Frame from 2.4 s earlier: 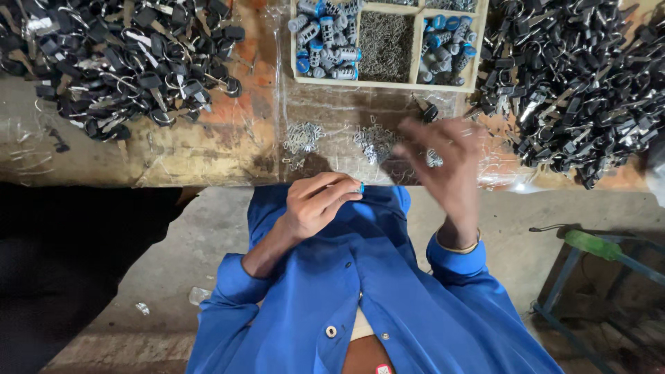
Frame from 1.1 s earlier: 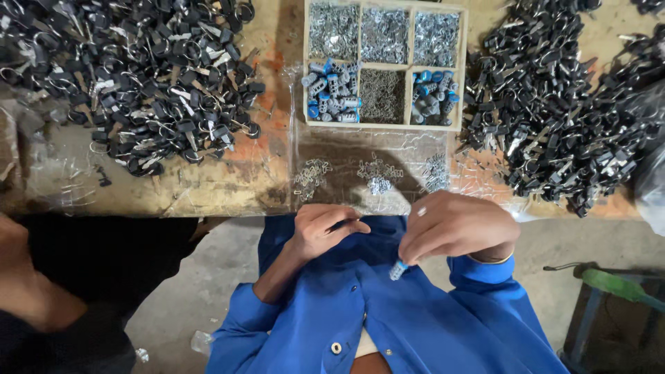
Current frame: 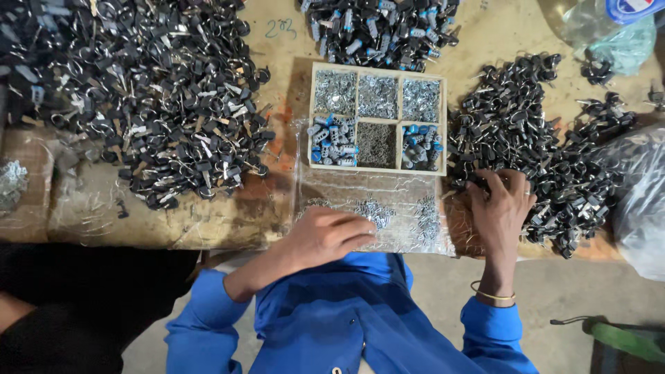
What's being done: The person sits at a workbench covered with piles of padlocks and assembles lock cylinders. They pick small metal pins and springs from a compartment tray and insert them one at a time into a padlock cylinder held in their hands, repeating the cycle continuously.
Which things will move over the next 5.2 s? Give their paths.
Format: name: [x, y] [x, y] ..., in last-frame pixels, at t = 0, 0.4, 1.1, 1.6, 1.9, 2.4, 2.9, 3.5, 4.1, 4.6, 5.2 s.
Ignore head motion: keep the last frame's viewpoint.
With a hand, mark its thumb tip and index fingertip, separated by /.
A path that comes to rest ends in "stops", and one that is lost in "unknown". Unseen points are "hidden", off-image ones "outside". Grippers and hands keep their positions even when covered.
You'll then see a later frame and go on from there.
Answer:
grey lock cylinder with blue cap: hidden hidden hidden hidden [392, 166] [363, 149] [376, 151] [364, 150] [364, 165] [368, 168] [370, 171]
black-headed keys on a ring: hidden hidden hidden hidden [475, 185] [410, 186] [409, 194] [407, 204] stops
left hand: [371, 241]/[370, 229] [380, 180]/[375, 172] [399, 164]/[400, 164] [405, 168]/[400, 166] [382, 165]/[390, 157] [356, 156]/[357, 149] [372, 159]/[373, 147] [359, 161]/[359, 144] [364, 173]/[362, 158] [367, 176]/[366, 160] [370, 178]/[368, 164]
right hand: [470, 186]/[480, 177] [490, 191]/[501, 188] [483, 189]/[492, 182] [449, 181]/[458, 178] [480, 177]/[486, 180] [402, 194]/[411, 185] [391, 167]/[394, 158] [380, 160]/[379, 153] [379, 165]/[375, 157] [383, 168]/[380, 159] [380, 170]/[378, 163]

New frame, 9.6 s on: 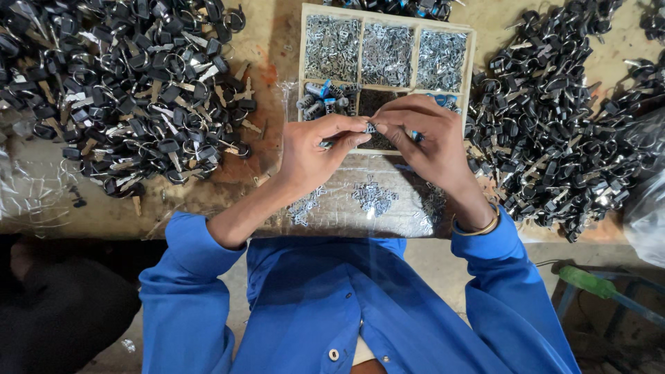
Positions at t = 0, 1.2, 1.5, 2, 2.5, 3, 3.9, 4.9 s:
grey lock cylinder with blue cap: [369, 128] [373, 127] [372, 127] [375, 123] [372, 110] [353, 184] [329, 219] [346, 214]
left hand: [362, 135]/[362, 122] [361, 135]/[361, 125] [363, 136]/[363, 128] [363, 131]/[363, 121] [363, 118]/[361, 108] [341, 191]/[338, 180] [327, 228]/[321, 216] [337, 226]/[336, 215]
right hand: [381, 127]/[377, 118] [389, 129]/[389, 120] [384, 134]/[384, 124] [412, 120]/[386, 107] [427, 147]/[431, 137] [412, 193]/[428, 181] [387, 232]/[391, 223] [353, 221]/[364, 214]

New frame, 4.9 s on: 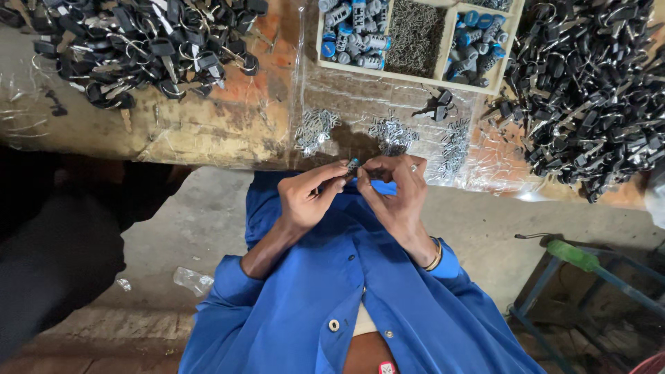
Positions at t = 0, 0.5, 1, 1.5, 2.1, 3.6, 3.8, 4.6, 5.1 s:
grey lock cylinder with blue cap: [351, 166] [342, 165] [339, 168] [325, 166] [349, 170] [343, 170] [345, 171] [354, 173] [355, 175]
left hand: [341, 179]/[341, 167] [332, 177]/[331, 166] [331, 179]/[330, 168] [315, 175]/[314, 163] [342, 181]/[339, 170] [338, 182]/[333, 173] [341, 183]/[335, 173] [350, 184]/[344, 172] [349, 185]/[345, 175]
right hand: [359, 174]/[372, 167] [348, 175]/[350, 165] [356, 176]/[354, 167] [347, 170]/[354, 140] [369, 175]/[369, 170] [371, 184]/[373, 166] [375, 182]/[376, 170] [368, 183]/[370, 177] [373, 181]/[374, 169]

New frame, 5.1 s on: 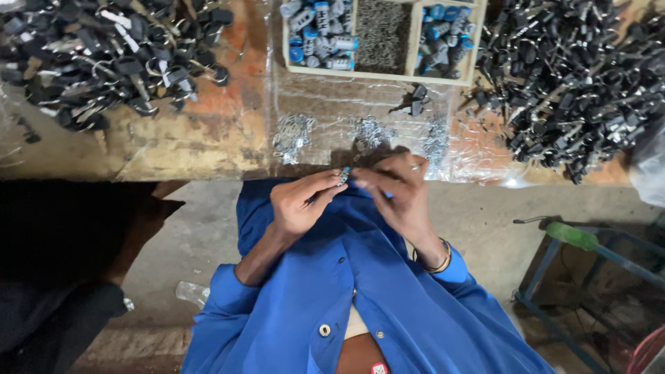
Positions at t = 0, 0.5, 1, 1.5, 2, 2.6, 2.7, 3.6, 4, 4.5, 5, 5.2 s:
grey lock cylinder with blue cap: [344, 176] [338, 177] [341, 174] [347, 173] [340, 170] [339, 169] [339, 170] [344, 169] [300, 168] [324, 168] stops
left hand: [339, 186]/[333, 177] [330, 190]/[328, 176] [337, 185]/[330, 174] [337, 183]/[338, 178] [336, 183]/[329, 171] [338, 182]/[330, 170] [338, 182]/[330, 170] [337, 180]/[332, 169] [300, 180]/[289, 172] [324, 181]/[313, 171] [329, 178]/[319, 169] [327, 179]/[320, 169]
right hand: [362, 181]/[362, 168] [383, 186]/[387, 176] [371, 185]/[370, 178] [352, 185]/[357, 176] [356, 192]/[353, 183] [356, 175]/[360, 169] [356, 176]/[359, 168] [351, 177]/[361, 163] [325, 186]/[319, 167] [342, 178]/[341, 170] [343, 174]/[353, 161] [341, 176]/[354, 154]

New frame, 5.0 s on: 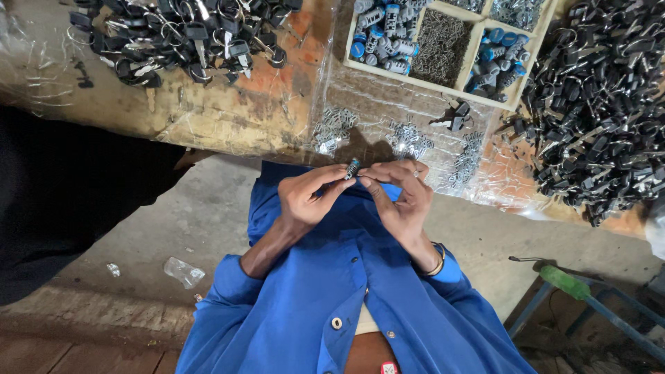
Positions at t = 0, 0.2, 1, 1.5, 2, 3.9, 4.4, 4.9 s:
grey lock cylinder with blue cap: [351, 169] [350, 170] [367, 188] [366, 182] [353, 171] hidden hidden hidden
black-headed keys on a ring: [454, 116] [454, 116] [454, 116] [423, 178] [397, 175] hidden hidden hidden
black-headed keys on a ring: hidden hidden hidden hidden hidden [529, 119] [447, 114] [446, 113]
left hand: [349, 181]/[341, 170] [346, 181]/[342, 170] [365, 196]/[367, 184] [360, 184]/[366, 173] [350, 172]/[352, 161] [354, 301]/[364, 295] unknown
right hand: [363, 179]/[376, 167] [362, 180]/[380, 161] [429, 139]/[446, 122] [407, 186]/[413, 172] [385, 178]/[390, 165] [526, 127]/[527, 131] [437, 124]/[453, 118] [464, 84]/[464, 62]

